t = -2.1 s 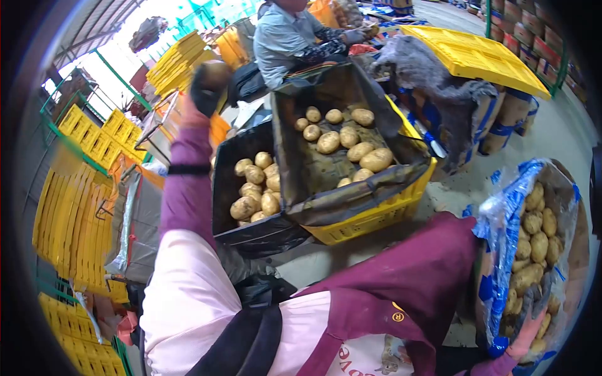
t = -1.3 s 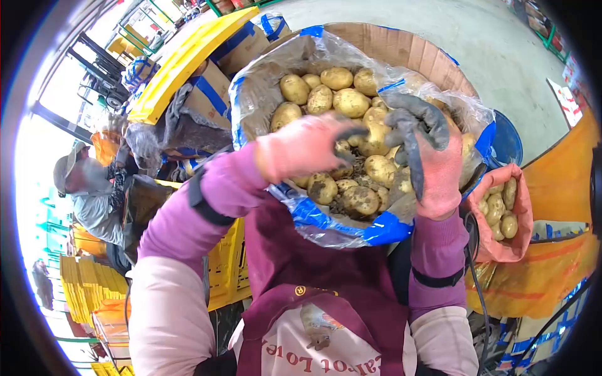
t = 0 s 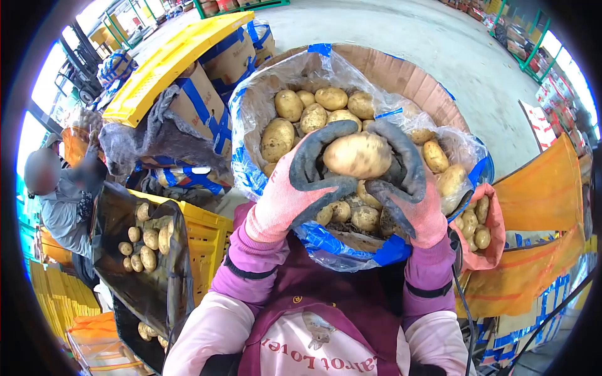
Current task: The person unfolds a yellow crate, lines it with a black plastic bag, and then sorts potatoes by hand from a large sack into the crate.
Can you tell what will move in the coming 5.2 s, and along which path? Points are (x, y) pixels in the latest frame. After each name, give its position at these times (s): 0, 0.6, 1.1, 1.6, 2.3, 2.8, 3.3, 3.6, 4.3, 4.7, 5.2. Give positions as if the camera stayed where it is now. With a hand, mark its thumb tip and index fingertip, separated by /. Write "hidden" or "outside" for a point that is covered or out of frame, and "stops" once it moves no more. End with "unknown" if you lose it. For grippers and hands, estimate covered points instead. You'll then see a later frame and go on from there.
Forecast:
oval dirt-speckled potato: (357, 156) (360, 168) (360, 159) (359, 157) (359, 158) (355, 165) (367, 160) (372, 160) (146, 218) hidden hidden
left hand: (351, 187)/(351, 127) (363, 199)/(358, 139) (348, 163)/(347, 126) (351, 158)/(349, 131) (352, 172)/(353, 134) (364, 192)/(355, 137) (332, 157)/(343, 138) (353, 166)/(336, 116) (154, 224)/(137, 207) (162, 203)/(144, 177) (328, 217)/(321, 203)
right hand: (370, 184)/(385, 129) (390, 178)/(382, 142) (376, 180)/(374, 142) (378, 182)/(385, 137) (394, 164)/(376, 146) (392, 168)/(378, 146) (383, 173)/(375, 145) (376, 186)/(382, 136) (398, 165)/(406, 129) (403, 161)/(402, 132) (398, 163)/(393, 140)

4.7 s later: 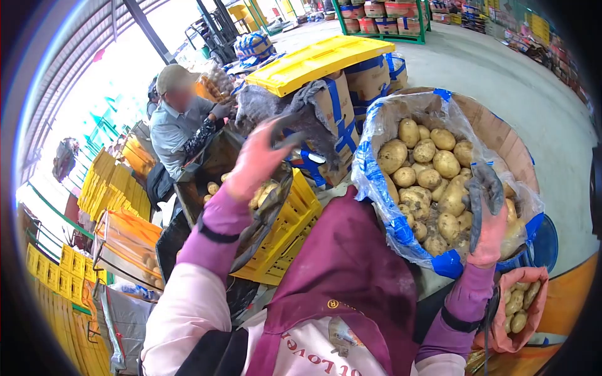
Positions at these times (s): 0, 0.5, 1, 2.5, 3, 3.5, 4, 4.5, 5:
oval yellow potato: hidden hidden (458, 188) (461, 186) (463, 182) (461, 186) (460, 188) (415, 166) hidden
left hand: (300, 147)/(293, 125) (407, 230)/(406, 220) (453, 202)/(459, 180) (443, 175)/(446, 160) (449, 181)/(452, 164) (442, 191)/(453, 165) (433, 196)/(450, 163) (403, 180)/(407, 148) (251, 161)/(245, 146)
right hand: (477, 188)/(483, 169) (473, 189)/(475, 173) (480, 189)/(483, 174) (454, 200)/(468, 173) (458, 206)/(475, 169) (455, 210)/(473, 173) (458, 203)/(474, 172) (489, 187)/(475, 185) (493, 188)/(479, 183)

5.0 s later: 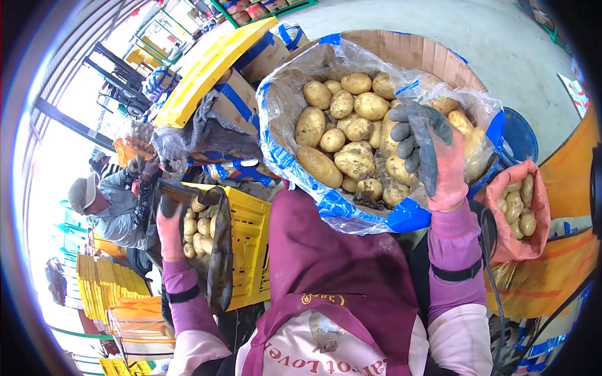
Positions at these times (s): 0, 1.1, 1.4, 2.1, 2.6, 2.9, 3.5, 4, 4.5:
long yellow potato: hidden (380, 136) (369, 124) (371, 123) (373, 127) (343, 118) (128, 277) hidden hidden
left hand: (183, 204)/(173, 193) (375, 146)/(369, 124) (367, 134)/(368, 103) (345, 115)/(362, 120) (350, 123)/(363, 119) (325, 110)/(340, 100) (129, 280)/(119, 276) (138, 213)/(142, 204) (325, 168)/(316, 148)
right hand: (419, 113)/(400, 115) (409, 125)/(401, 110) (401, 133)/(385, 114) (390, 123)/(388, 104) (406, 135)/(394, 110) (399, 114)/(388, 111) (399, 139)/(391, 136) (399, 151)/(394, 143) (382, 153)/(382, 146)

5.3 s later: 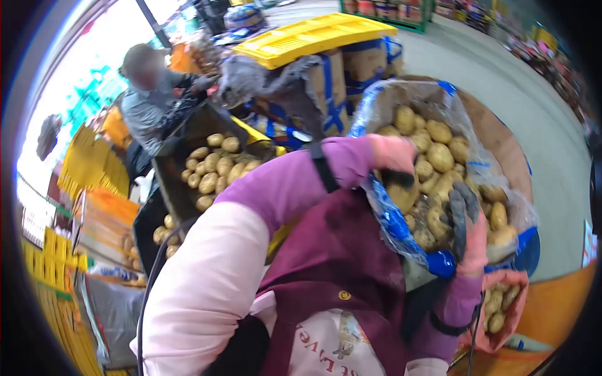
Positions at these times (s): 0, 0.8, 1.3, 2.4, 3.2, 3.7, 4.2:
very large long potato: (402, 191) (410, 194) (413, 201) (464, 176) (461, 182) (364, 180) (149, 223)
left hand: (403, 182)/(404, 169) (429, 186)/(433, 184) (421, 197)/(428, 191) (448, 183)/(459, 147) (450, 165)/(457, 150) (334, 167)/(353, 149) (133, 214)/(135, 211)
right hand: (457, 198)/(456, 187) (469, 196)/(464, 189) (457, 195)/(460, 190) (492, 193)/(469, 177) (452, 214)/(483, 174) (476, 206)/(469, 186) (468, 203)/(460, 188)

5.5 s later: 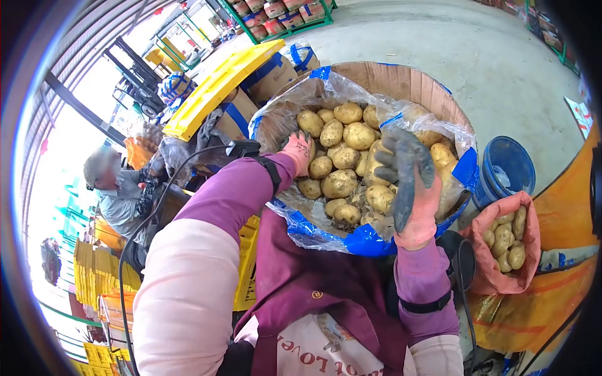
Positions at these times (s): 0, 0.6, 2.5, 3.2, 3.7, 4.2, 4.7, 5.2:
oblong mud-spotted potato: (307, 149) (301, 163) hidden hidden hidden hidden hidden hidden
large oblong potato: (378, 163) (378, 163) (378, 163) (377, 166) (329, 147) (140, 273) hidden hidden
left hand: (303, 171)/(307, 136) (319, 144)/(304, 123) (141, 265)/(137, 260) (385, 153)/(381, 139) (321, 136)/(333, 124) (145, 281)/(134, 277) (133, 266)/(136, 266) (349, 171)/(352, 151)
right hand: (401, 152)/(397, 136) (431, 153)/(419, 133) (432, 153)/(418, 133) (412, 166)/(414, 137) (400, 166)/(400, 141) (417, 154)/(410, 136) (418, 162)/(414, 141) (400, 171)/(395, 145)

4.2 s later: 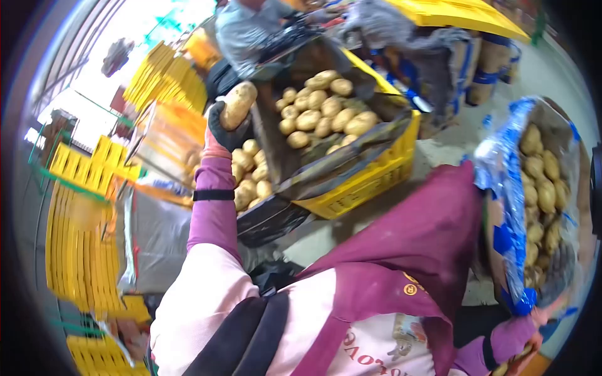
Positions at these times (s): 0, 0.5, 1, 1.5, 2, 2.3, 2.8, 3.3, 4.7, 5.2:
plump dirt-speckled potato: hidden hidden hidden (576, 220) (571, 252) (573, 255) (565, 253) (565, 251) (568, 248) (566, 246)
left hand: (240, 119)/(227, 106) (224, 91)/(227, 92) (540, 223)/(546, 208) (588, 224)/(575, 217) (568, 239)/(577, 227) (572, 236)/(575, 235) (564, 236)/(568, 232) (552, 234)/(563, 223) (564, 238)/(569, 224) (568, 251)/(571, 233)
right hand: (567, 266)/(571, 247) (562, 269)/(569, 252) (565, 274)/(577, 259) (571, 261)/(577, 246) (568, 266)/(574, 247) (574, 262)/(573, 246) (553, 268)/(570, 253) (563, 271)/(572, 254) (553, 255)/(580, 245) (549, 258)/(581, 245)

